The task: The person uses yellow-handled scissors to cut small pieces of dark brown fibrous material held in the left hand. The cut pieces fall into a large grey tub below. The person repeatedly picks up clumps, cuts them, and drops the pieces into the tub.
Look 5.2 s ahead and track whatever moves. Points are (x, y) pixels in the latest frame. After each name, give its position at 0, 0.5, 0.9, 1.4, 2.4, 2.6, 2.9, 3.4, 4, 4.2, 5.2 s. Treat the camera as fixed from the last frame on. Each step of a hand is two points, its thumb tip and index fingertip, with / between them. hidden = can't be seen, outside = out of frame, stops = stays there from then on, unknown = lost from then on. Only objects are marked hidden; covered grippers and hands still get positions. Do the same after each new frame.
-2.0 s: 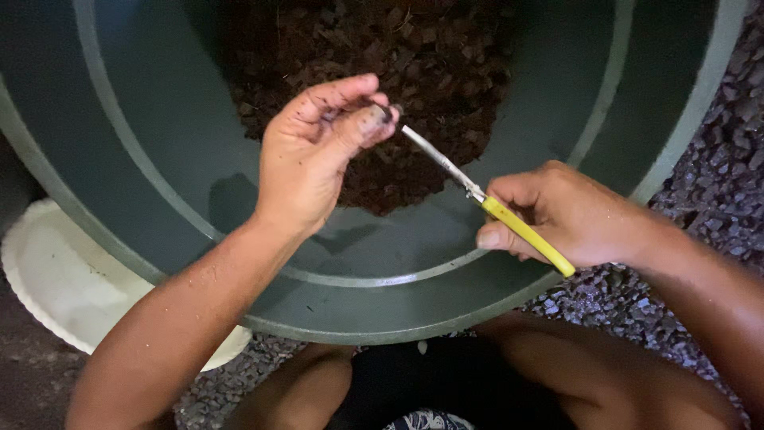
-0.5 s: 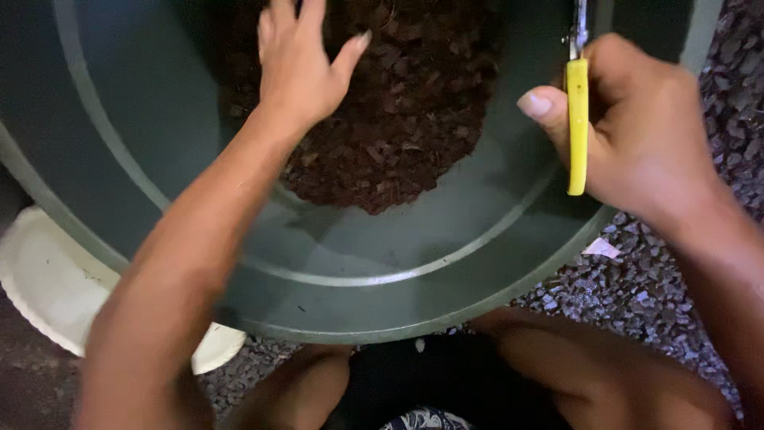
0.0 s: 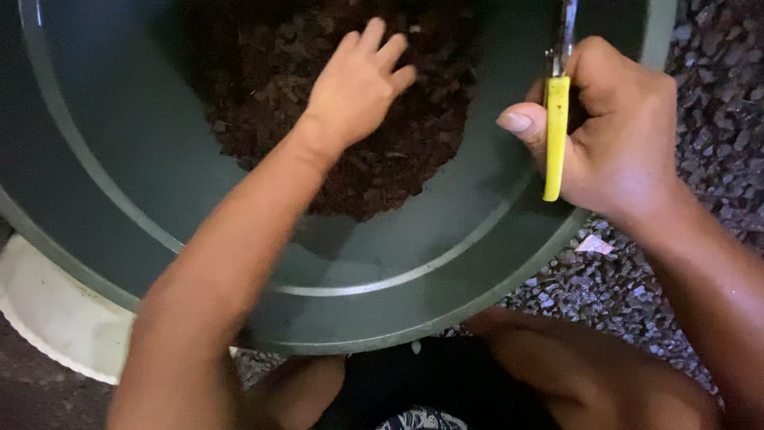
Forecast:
yellow-handled scissors: (557, 79) (513, 106) (465, 189) (469, 175) (465, 164) (487, 185) (464, 236) (456, 235) (457, 207) (455, 202) (412, 181)
clump of dark brown fibrous chips: hidden (339, 107) (355, 162) (342, 153) (373, 152) (360, 153) (355, 155) (364, 164) (375, 164) (366, 151) (363, 142)
left hand: (389, 83)/(410, 67) (315, 74)/(346, 63) (322, 143)/(366, 122) (361, 176)/(362, 144) (340, 141)/(380, 121) (308, 127)/(374, 101) (314, 145)/(385, 107) (320, 139)/(394, 118) (350, 145)/(390, 126) (363, 154)/(377, 131) (361, 140)/(370, 127)
right hand: (502, 118)/(554, 105) (479, 166)/(530, 122) (442, 251)/(492, 195) (447, 229)/(501, 192) (446, 212)/(465, 203) (520, 214)/(488, 237) (520, 257)/(493, 293) (470, 278)/(481, 278) (453, 248)/(472, 249) (445, 244)/(467, 242) (394, 215)/(429, 212)

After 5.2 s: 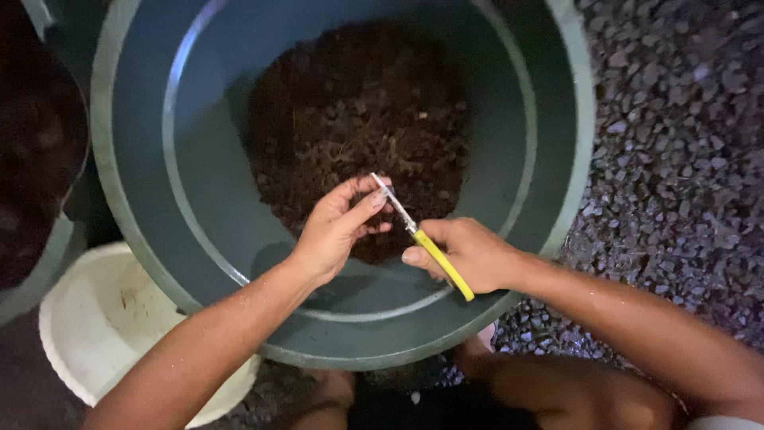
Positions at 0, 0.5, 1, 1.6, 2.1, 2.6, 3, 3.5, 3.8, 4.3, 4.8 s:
yellow-handled scissors: (417, 233) (402, 239) (402, 237) (410, 233) (413, 227) (414, 210) (501, 157) (454, 239) (457, 241) (442, 271) (445, 270)
clump of dark brown fibrous chips: (377, 201) (373, 215) (374, 214) (381, 209) (387, 209) (370, 198) (327, 145) (378, 223) (380, 218) (365, 224) (367, 223)
left hand: (376, 198)/(383, 190) (369, 204)/(386, 200) (378, 211)/(387, 201) (382, 203)/(392, 198) (390, 202)/(401, 201) (372, 175)/(381, 176) (329, 138)/(336, 117) (348, 204)/(394, 172) (364, 219)/(385, 181) (370, 231)/(370, 201) (375, 234)/(377, 180)
right hand: (403, 260)/(430, 260) (393, 262)/(408, 274) (401, 262)/(401, 274) (408, 257)/(416, 270) (413, 253)/(414, 261) (397, 225)/(418, 241) (465, 193)/(505, 183) (443, 270)/(487, 233) (447, 279)/(486, 241) (452, 299)/(461, 314) (455, 298)/(463, 314)

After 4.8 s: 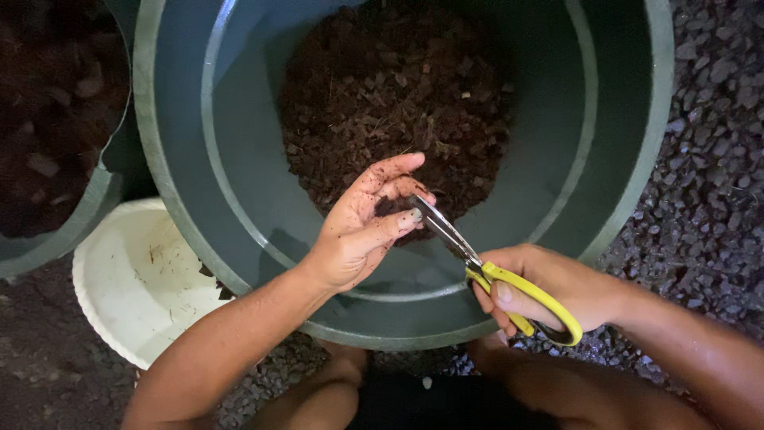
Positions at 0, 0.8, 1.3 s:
left hand: (409, 219)/(416, 162) (406, 207)/(417, 177) (411, 220)/(409, 196)
right hand: (488, 294)/(492, 311) (468, 280)/(491, 295) (480, 302)/(488, 305)

